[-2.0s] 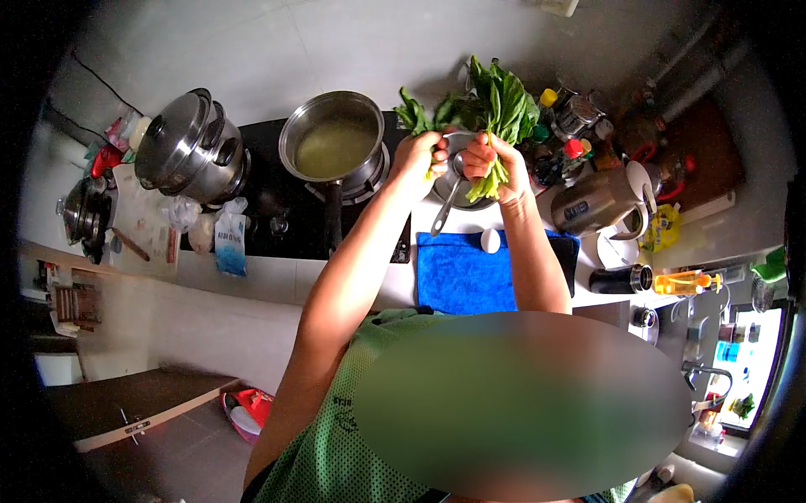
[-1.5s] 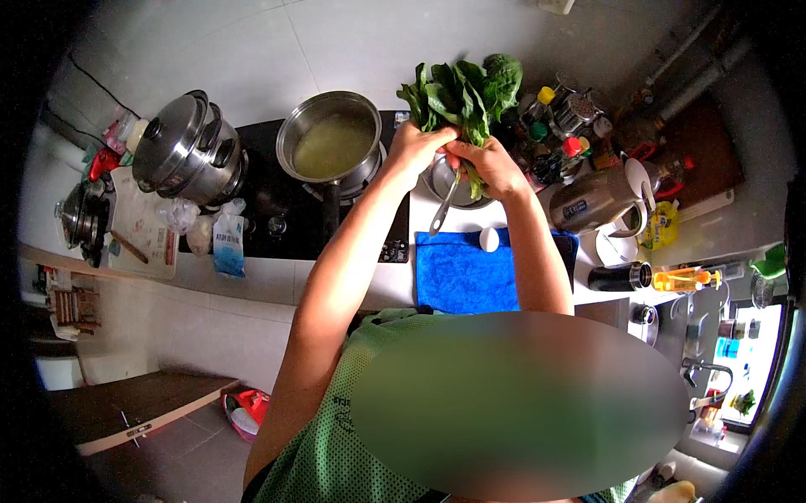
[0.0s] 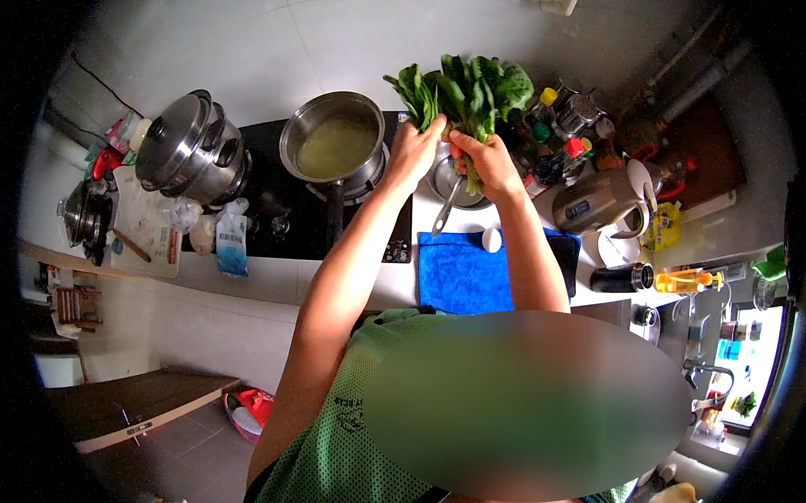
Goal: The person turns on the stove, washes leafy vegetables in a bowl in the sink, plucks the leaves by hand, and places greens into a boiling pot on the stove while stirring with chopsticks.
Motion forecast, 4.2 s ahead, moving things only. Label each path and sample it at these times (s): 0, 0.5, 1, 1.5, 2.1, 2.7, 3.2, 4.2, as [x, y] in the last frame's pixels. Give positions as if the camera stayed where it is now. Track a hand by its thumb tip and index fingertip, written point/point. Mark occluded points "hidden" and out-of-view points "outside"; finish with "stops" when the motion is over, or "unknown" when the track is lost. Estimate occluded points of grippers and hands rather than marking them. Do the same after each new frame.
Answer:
bunch of green leaves: [418, 98] [421, 98] [410, 98] [416, 100] [417, 101] [403, 105] [411, 102] [404, 112]
left hand: [441, 117]/[445, 134] [453, 127]/[449, 128] [441, 116]/[446, 126] [442, 125]/[445, 140] [446, 128]/[437, 141] [429, 120]/[433, 129] [443, 125]/[444, 136] [427, 117]/[431, 128]

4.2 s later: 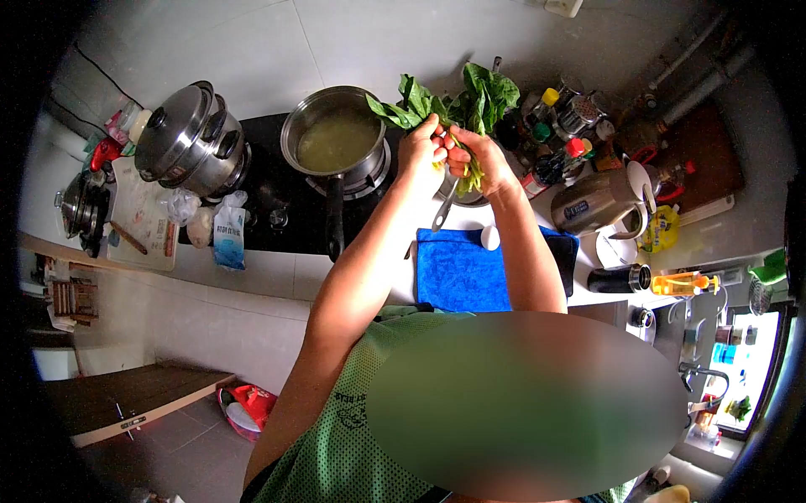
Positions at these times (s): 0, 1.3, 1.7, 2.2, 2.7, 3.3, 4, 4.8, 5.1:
left hand: [431, 113]/[435, 124] [443, 122]/[444, 127] [441, 120]/[445, 124] [442, 121]/[445, 125] [434, 122]/[437, 125] [453, 124]/[449, 128] [438, 115]/[439, 120] [451, 125]/[448, 127] [448, 124]/[448, 128]
right hand: [458, 127]/[454, 144] [458, 149]/[455, 163] [474, 138]/[467, 145] [460, 132]/[456, 148] [455, 138]/[456, 147] [454, 140]/[453, 138] [453, 131]/[448, 129] [444, 145]/[440, 147] [456, 137]/[450, 139]

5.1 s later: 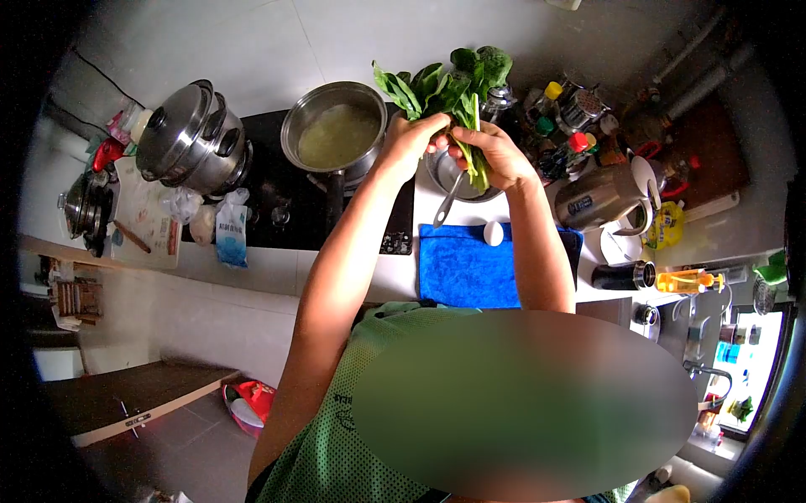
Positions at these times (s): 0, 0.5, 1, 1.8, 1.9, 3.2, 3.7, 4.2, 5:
bunch of green leaves: [412, 94] [416, 95] [398, 97] [394, 102] [394, 102] [396, 95] [395, 97] [399, 95] [400, 92]
bunch of green vegetable stalks: [470, 109] [469, 112] [461, 112] [481, 113] [486, 114] [469, 113] [462, 110] stops
left hand: [447, 119]/[448, 122] [445, 118]/[444, 119] [431, 110]/[431, 120] [426, 124]/[420, 134] [426, 125]/[421, 135] [426, 119]/[434, 125] [432, 111]/[432, 116] [434, 120]/[431, 118] [428, 108]/[428, 106]
right hand: [456, 132]/[449, 134] [452, 141]/[447, 142] [451, 145]/[448, 146] [467, 144]/[463, 141] [470, 138]/[467, 136] [448, 125]/[443, 138] [439, 128]/[436, 129] [443, 123]/[440, 127] [436, 129]/[439, 128]

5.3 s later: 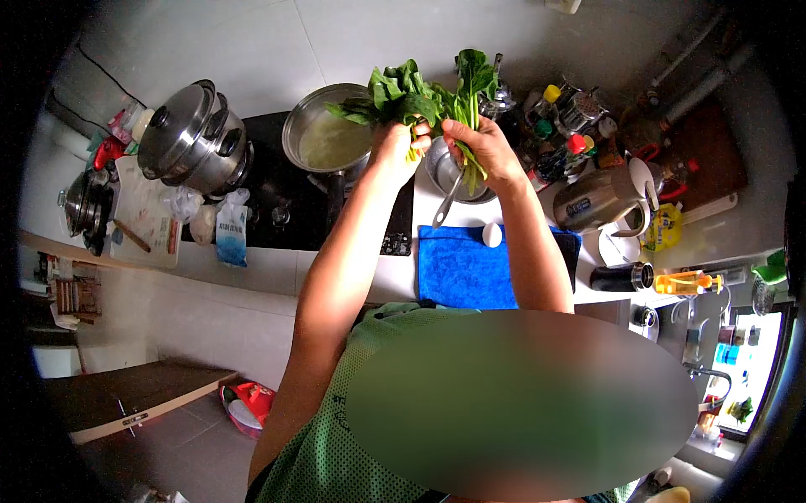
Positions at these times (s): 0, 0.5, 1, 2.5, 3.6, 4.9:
bunch of green leaves: [393, 98] [401, 98] [402, 93] [386, 99] [387, 104] [416, 105]
bunch of green vegetable stalks: [467, 109] [464, 108] [461, 108] [454, 110] [454, 107] [461, 146]
left hand: [417, 109]/[415, 110] [423, 113]/[429, 116] [444, 114]/[438, 116] [409, 115]/[416, 118] [416, 123]/[415, 116] [446, 125]/[442, 120]
right hand: [445, 127]/[446, 129] [444, 129]/[445, 134] [435, 133]/[434, 129] [439, 129]/[438, 135] [433, 121]/[430, 128] [450, 145]/[456, 140]

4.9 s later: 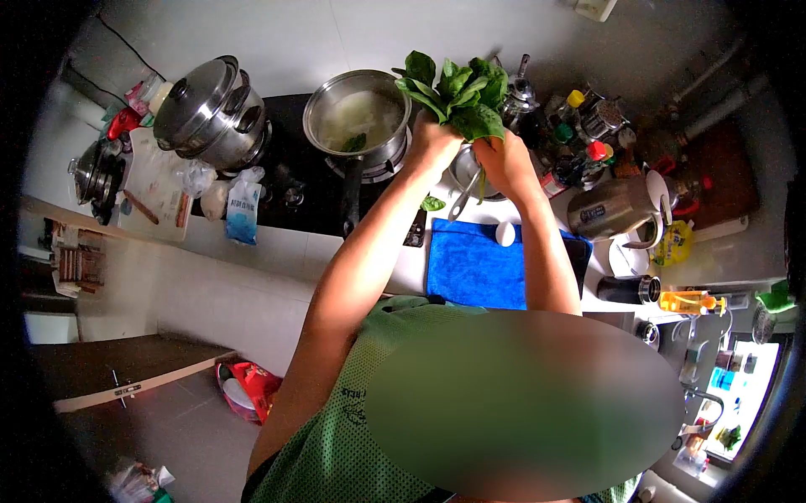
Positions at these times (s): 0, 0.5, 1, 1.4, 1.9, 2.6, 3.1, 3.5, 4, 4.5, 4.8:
bunch of green leaves: [443, 96] [423, 96] [428, 94] [422, 86] [431, 87] [446, 89] [285, 97] [260, 153] [267, 162] [273, 153] [317, 142]
bunch of green vegetable stalks: [485, 141] [477, 130] [479, 111] [481, 107] [471, 121] [491, 151] [412, 122] [371, 108] [353, 112] stops
single green leaf: [432, 204] [432, 204] [432, 204] [432, 204] [432, 204] [432, 204] [432, 204] [432, 204] [414, 200] [425, 188] [364, 123]
left hand: [472, 118]/[468, 113] [459, 110]/[461, 119] [443, 107]/[449, 111] [451, 106]/[453, 103] [444, 95]/[445, 108] [469, 110]/[475, 117] [304, 113]/[311, 115] [272, 164]/[276, 164] [274, 172]/[279, 173] [282, 169]/[287, 170] [329, 173]/[330, 172]
right hand: [474, 138]/[480, 135] [472, 120]/[461, 133] [468, 117]/[456, 126] [472, 119]/[484, 121] [470, 122]/[479, 124] [477, 142]/[465, 148] [399, 95]/[397, 110] [349, 86]/[355, 79] [408, 194]/[412, 193] [411, 168]/[408, 167] [357, 150]/[367, 123]

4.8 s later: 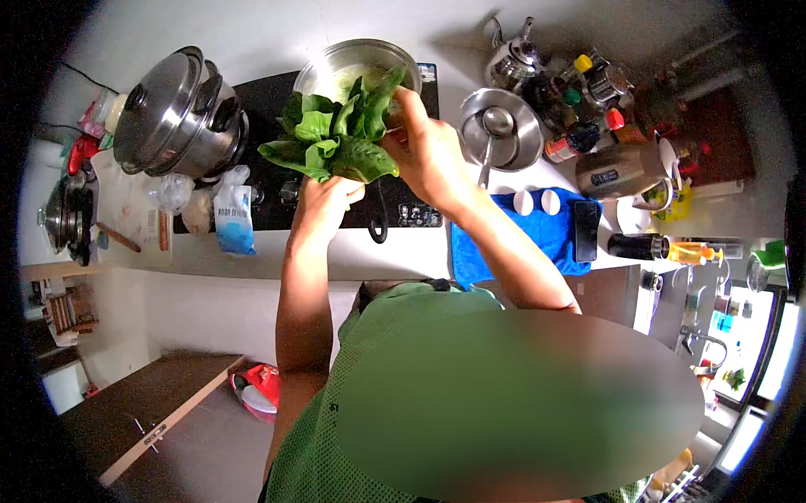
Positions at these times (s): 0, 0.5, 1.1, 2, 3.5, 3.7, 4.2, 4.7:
bunch of green leaves: [331, 133] [345, 122] [240, 149] [651, 275] [698, 414] [700, 411] [703, 405] [706, 401]
single green leaf: [380, 103] [403, 95] [349, 113] hidden hidden hidden hidden hidden
left hand: [354, 169]/[353, 168] [361, 151]/[360, 145] [263, 158]/[268, 160] [640, 297]/[634, 291] [693, 417]/[692, 416] [694, 414]/[694, 414] [696, 408]/[696, 407] [699, 405]/[698, 405]
right hand: [389, 139]/[400, 106] [410, 134]/[401, 104] [419, 110]/[427, 106] [626, 337]/[630, 329] unknown

